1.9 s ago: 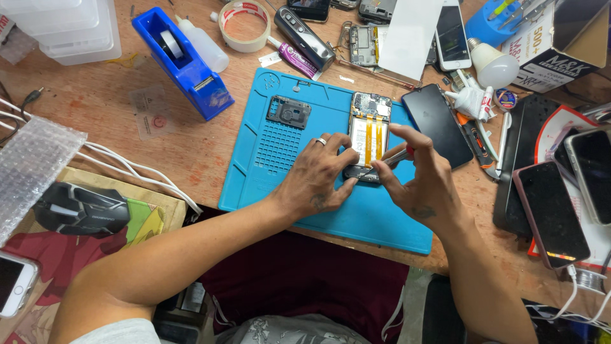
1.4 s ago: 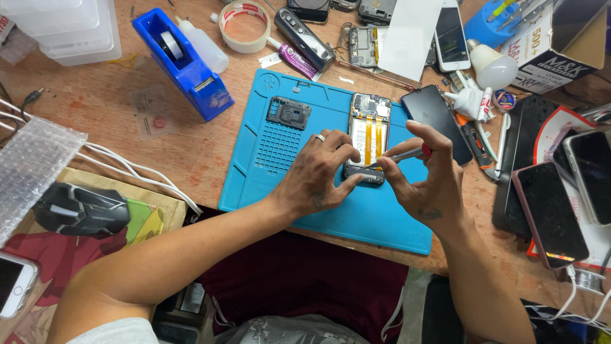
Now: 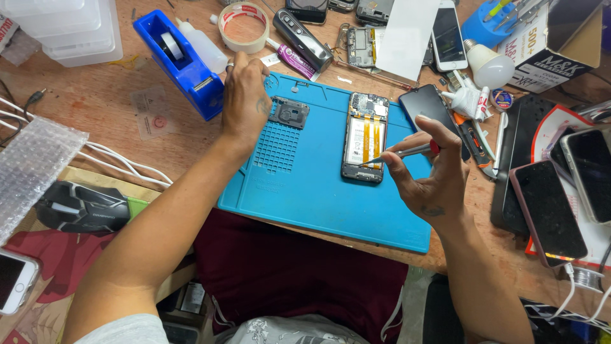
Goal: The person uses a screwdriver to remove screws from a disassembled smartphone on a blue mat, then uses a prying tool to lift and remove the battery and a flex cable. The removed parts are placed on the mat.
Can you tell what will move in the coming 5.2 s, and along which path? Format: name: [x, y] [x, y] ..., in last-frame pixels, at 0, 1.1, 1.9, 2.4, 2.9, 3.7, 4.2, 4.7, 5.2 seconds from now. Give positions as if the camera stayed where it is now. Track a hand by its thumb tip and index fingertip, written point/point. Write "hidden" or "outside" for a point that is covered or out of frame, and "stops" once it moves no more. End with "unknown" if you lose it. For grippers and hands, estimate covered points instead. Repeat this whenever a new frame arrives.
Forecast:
precision screwdriver with silver handle and red cap: [403, 154] [399, 155] [397, 160] [399, 162] [394, 162] [391, 160] [389, 158] hidden hidden
left hand: [254, 81]/[263, 74] [356, 182]/[353, 164] [354, 181]/[350, 167] [346, 145]/[342, 143] [366, 180]/[365, 176] [357, 184]/[357, 175] [357, 181]/[356, 176] [457, 26]/[463, 20] [414, 47]/[423, 51]
right hand: [384, 158]/[419, 120] [387, 150]/[402, 123] [377, 158]/[400, 143] [379, 157]/[407, 148] [377, 165]/[400, 148] [375, 172]/[399, 147] [379, 166]/[390, 144] [355, 183]/[382, 152] [373, 169]/[378, 168]

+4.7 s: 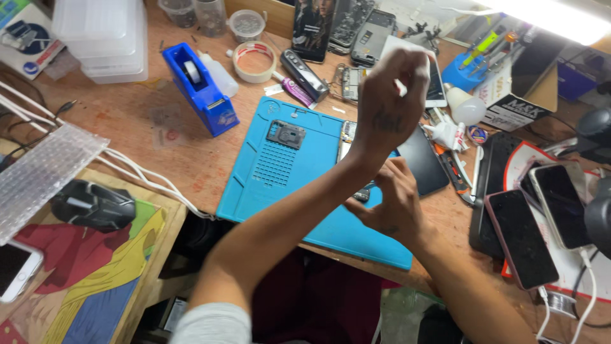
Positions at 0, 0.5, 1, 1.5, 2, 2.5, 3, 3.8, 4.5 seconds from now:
left hand: [423, 62]/[429, 58] [392, 79]/[401, 82] [378, 91]/[389, 93] [347, 181]/[349, 169] [352, 193]/[351, 179] [354, 191]/[351, 179] [354, 190]/[355, 175] [354, 186]/[351, 180] [346, 188]/[355, 177]
right hand: [343, 196]/[366, 166] [359, 183]/[363, 181] [343, 202]/[361, 197] [370, 169]/[393, 151] [375, 170]/[395, 139] [377, 182]/[395, 147] [381, 172]/[410, 141] [385, 166]/[415, 138] [384, 167]/[414, 139]

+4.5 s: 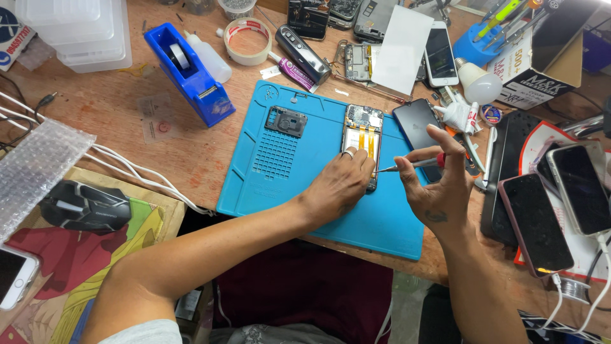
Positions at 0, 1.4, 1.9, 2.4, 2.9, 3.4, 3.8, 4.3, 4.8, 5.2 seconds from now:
left hand: [355, 181]/[365, 170] [340, 159]/[338, 149] [356, 189]/[352, 173] stops
right hand: [397, 161]/[431, 131] [399, 162]/[425, 134] [392, 165]/[412, 135] [384, 168]/[407, 148] [387, 173]/[410, 144] [391, 163]/[413, 140] [387, 167]/[414, 138] [386, 171]/[410, 136] [393, 170]/[412, 139] [387, 172]/[410, 138]

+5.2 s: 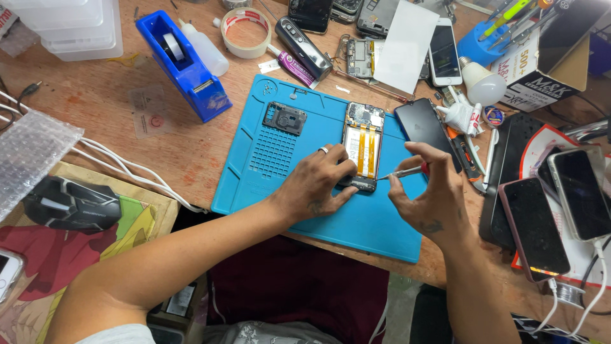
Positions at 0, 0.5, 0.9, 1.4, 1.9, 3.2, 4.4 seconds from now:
precision screwdriver with silver handle and red cap: [404, 173] [403, 173] [403, 172] [409, 167] [411, 168] [429, 162] [429, 164]
left hand: [353, 193]/[349, 175] [353, 193]/[348, 175] [352, 193]/[348, 174] [354, 193]/[349, 175] [353, 193]/[348, 174] [376, 188]/[374, 184] [364, 182]/[370, 178]
right hand: [387, 177]/[412, 143] [387, 184]/[412, 150] [388, 180]/[414, 149] [386, 177]/[425, 137] [395, 170]/[425, 134] [410, 157]/[451, 128] [410, 160]/[451, 130]

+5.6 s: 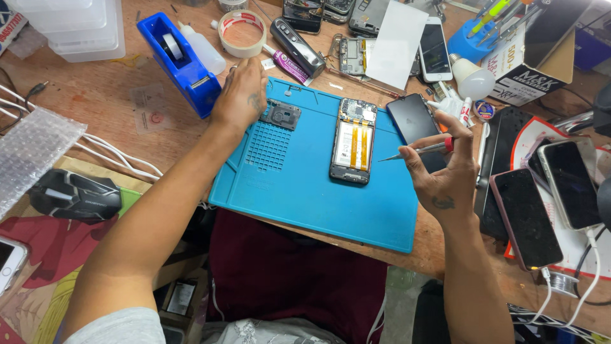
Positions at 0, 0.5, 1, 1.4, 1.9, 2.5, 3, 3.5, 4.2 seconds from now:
precision screwdriver with silver handle and red cap: [417, 151] [409, 160] [389, 168] [385, 167] [374, 177] [377, 174] [378, 172] stops
left hand: [264, 77]/[259, 74] [318, 128]/[313, 120] [345, 184]/[342, 168] stops
right hand: [400, 147]/[438, 115] [394, 159]/[427, 125] [371, 170]/[397, 133] [367, 170]/[393, 136] [356, 174]/[376, 157] [362, 176]/[380, 149] [365, 177]/[382, 148] [369, 176]/[388, 147] [354, 186]/[391, 141]

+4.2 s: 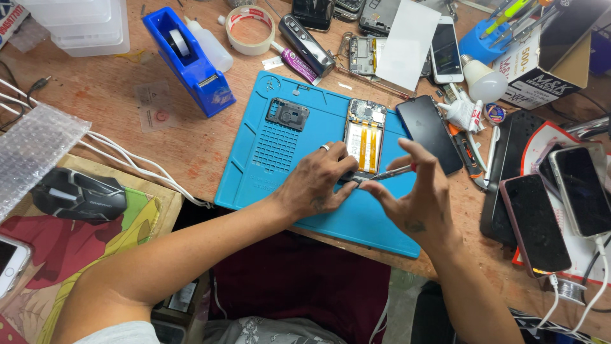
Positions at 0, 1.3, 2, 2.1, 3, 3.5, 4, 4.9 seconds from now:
precision screwdriver with silver handle and red cap: [391, 173] [392, 172] [391, 173] [395, 172] [393, 172] [420, 162] [416, 163] [411, 162]
left hand: [353, 187]/[349, 170] [354, 187]/[350, 170] [362, 187]/[360, 179] [364, 187]/[360, 180] [364, 184]/[359, 177] [359, 182]/[358, 178] [356, 180]/[358, 177] [353, 181]/[360, 172]
right hand: [363, 188]/[404, 145] [369, 186]/[404, 146] [376, 188]/[404, 148] [375, 181]/[407, 141] [380, 181]/[402, 146] [405, 163]/[438, 136] [402, 165]/[433, 133] [396, 165]/[426, 132]

